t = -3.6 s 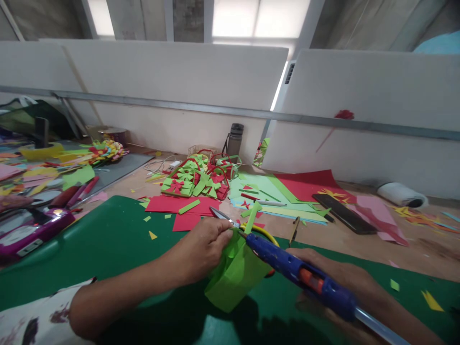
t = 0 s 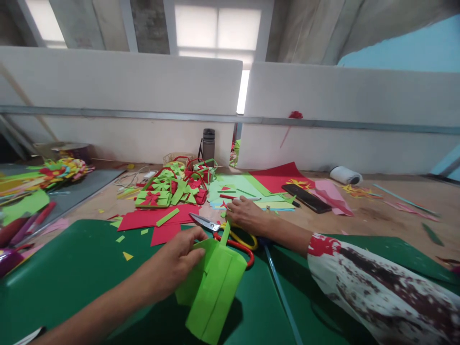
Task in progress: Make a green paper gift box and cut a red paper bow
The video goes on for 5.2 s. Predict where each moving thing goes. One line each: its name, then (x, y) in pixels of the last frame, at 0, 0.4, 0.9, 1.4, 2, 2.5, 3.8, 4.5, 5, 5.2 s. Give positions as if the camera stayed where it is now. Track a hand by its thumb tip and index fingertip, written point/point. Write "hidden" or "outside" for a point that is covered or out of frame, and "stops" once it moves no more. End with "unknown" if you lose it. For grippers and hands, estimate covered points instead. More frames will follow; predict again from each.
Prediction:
green folded paper box: (214, 286) (216, 288) (224, 299) (215, 309) (220, 292) stops
long green paper strip: (226, 234) (240, 188) (243, 200) (241, 197) (267, 190) (271, 193) (308, 194) (278, 194) (283, 194) (285, 191)
left hand: (209, 249)/(208, 249) (214, 252)/(213, 255) (222, 261)/(224, 265) (220, 269)/(221, 273) (220, 251)/(220, 255) (220, 256)/(230, 255) (221, 253)/(221, 259) (218, 255)/(223, 259) (218, 251)/(224, 257) (218, 251)/(224, 257)
right hand: (232, 219)/(230, 219) (239, 203)/(238, 213) (230, 212)/(230, 218) (234, 264)/(215, 236) (234, 228)/(233, 230) (231, 236)/(228, 239) (230, 239)/(228, 248) (222, 251)/(214, 253) (221, 249)/(218, 258) (221, 248)/(214, 256)

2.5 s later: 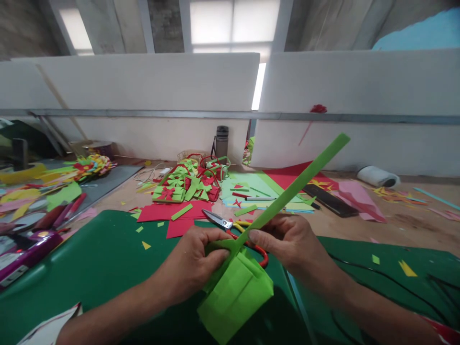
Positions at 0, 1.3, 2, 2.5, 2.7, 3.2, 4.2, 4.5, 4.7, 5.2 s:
long green paper strip: (291, 193) (335, 195) (299, 194) (305, 194) (308, 191) (314, 192) (306, 192) (304, 187) (276, 187) (255, 199)
left hand: (234, 254)/(243, 253) (234, 251)/(234, 257) (231, 252)/(236, 257) (232, 249)/(237, 255) (232, 248)/(238, 255) (234, 247)/(237, 253) (231, 247)/(236, 252) stops
right hand: (245, 235)/(242, 237) (244, 238)/(242, 247) (236, 249)/(227, 250) (235, 247)/(232, 255) (235, 246)/(228, 253) (240, 248)/(242, 263) (240, 249)/(240, 267) (237, 246)/(236, 255) (238, 236)/(234, 247) (237, 238)/(241, 251)

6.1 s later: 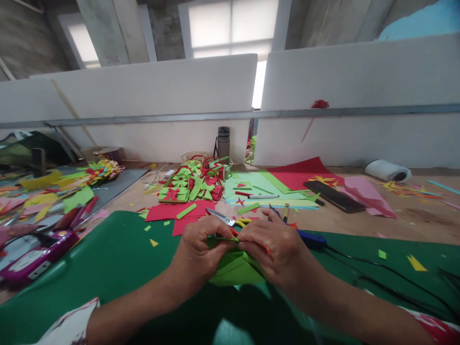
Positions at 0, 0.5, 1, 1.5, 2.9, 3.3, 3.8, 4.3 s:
green folded paper box: (236, 267) (235, 268) (237, 266) (238, 266) (237, 251) (236, 215) (234, 222) (234, 227)
long green paper strip: (224, 240) (225, 240) (226, 240) hidden hidden hidden (194, 183) (194, 191)
left hand: (231, 240)/(230, 246) (232, 239)/(237, 246) (230, 240)/(234, 247) (230, 239)/(236, 246) (223, 229)/(230, 220) (184, 196)/(195, 202) (201, 203)/(211, 196) (206, 212)/(210, 204)
right hand: (239, 237)/(242, 253) (241, 238)/(245, 256) (248, 242)/(245, 255) (244, 238)/(245, 255) (247, 231)/(247, 244) (262, 211)/(263, 222) (256, 222)/(257, 223) (254, 224)/(251, 223)

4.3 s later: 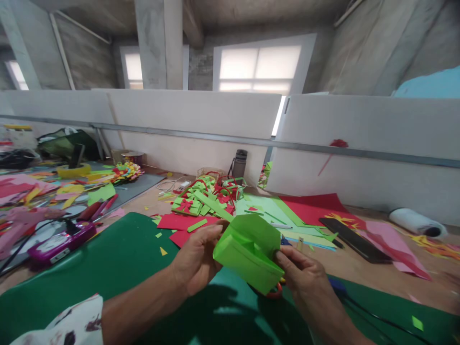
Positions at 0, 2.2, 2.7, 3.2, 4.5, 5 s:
green folded paper box: (249, 251) (236, 275) (235, 277) (236, 279) stops
blue hot glue gun: (336, 286) (286, 293) (281, 289) (276, 284) (278, 288) (280, 287)
long green paper strip: (214, 207) (220, 216) stops
left hand: (225, 230)/(229, 223) (232, 251)/(235, 239) (241, 256)/(251, 245) (235, 261)/(249, 247) (238, 264)/(251, 249) (239, 260)/(248, 246)
right hand: (271, 252)/(266, 250) (278, 325)/(271, 273) (276, 320)/(266, 270) (278, 315)/(268, 268) (279, 308)/(269, 269) (281, 312)/(269, 271)

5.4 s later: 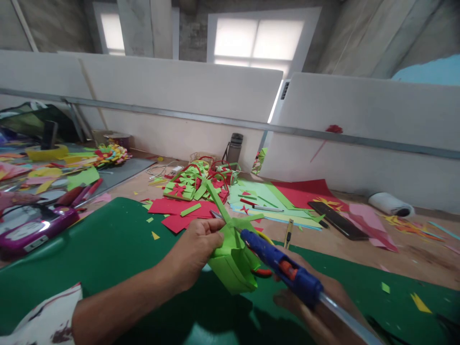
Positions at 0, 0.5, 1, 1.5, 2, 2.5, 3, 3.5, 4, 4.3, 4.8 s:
green folded paper box: (234, 259) (232, 249) (239, 262) (250, 293) (263, 325) (263, 325) (260, 316) (261, 318) (258, 315) (262, 324) (263, 325)
blue hot glue gun: (279, 265) (287, 246) (298, 236) (293, 240) (308, 248) (326, 259) stops
long green paper strip: (218, 202) (215, 197) (222, 202) (238, 216) (254, 236) (247, 234) (258, 229) (258, 229) (259, 257) stops
left hand: (235, 239)/(243, 227) (231, 235)/(237, 224) (238, 241)/(239, 228) (251, 263)/(258, 256) (262, 291)/(273, 293) (256, 288)/(267, 293) (260, 278)/(270, 272) (254, 278)/(258, 262) (257, 269)/(253, 265) (261, 276)/(254, 280) (259, 278)/(255, 285)
right hand: (281, 288)/(269, 251) (308, 254)/(288, 224) (306, 246)/(296, 221) (296, 233)/(289, 220) (253, 231)/(243, 230) (247, 239)/(247, 245) (255, 229)/(257, 238) (254, 229)/(248, 228) (262, 246)/(249, 246) (265, 244)/(251, 246) (260, 248)/(250, 248)

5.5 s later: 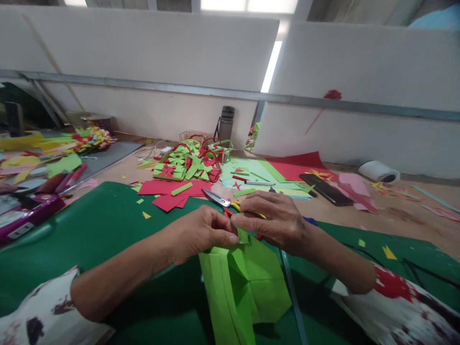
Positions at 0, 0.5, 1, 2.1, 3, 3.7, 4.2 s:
green folded paper box: (244, 287) (245, 290) (246, 288) (236, 266) (236, 271) (236, 270) (234, 259)
long green paper strip: (243, 235) (243, 236) (243, 236) (220, 175) (211, 175) (200, 171) (201, 172)
left hand: (242, 243)/(233, 247) (241, 244)/(232, 249) (240, 243)/(230, 247) (238, 229)/(239, 231) (237, 228)/(238, 230) (238, 229)/(245, 228) (234, 225)/(242, 225)
right hand: (246, 225)/(235, 225) (244, 223)/(234, 225) (242, 223)/(231, 223) (245, 227)/(247, 232) (241, 230)/(244, 237) (238, 229)/(239, 238) (243, 231)/(231, 215)

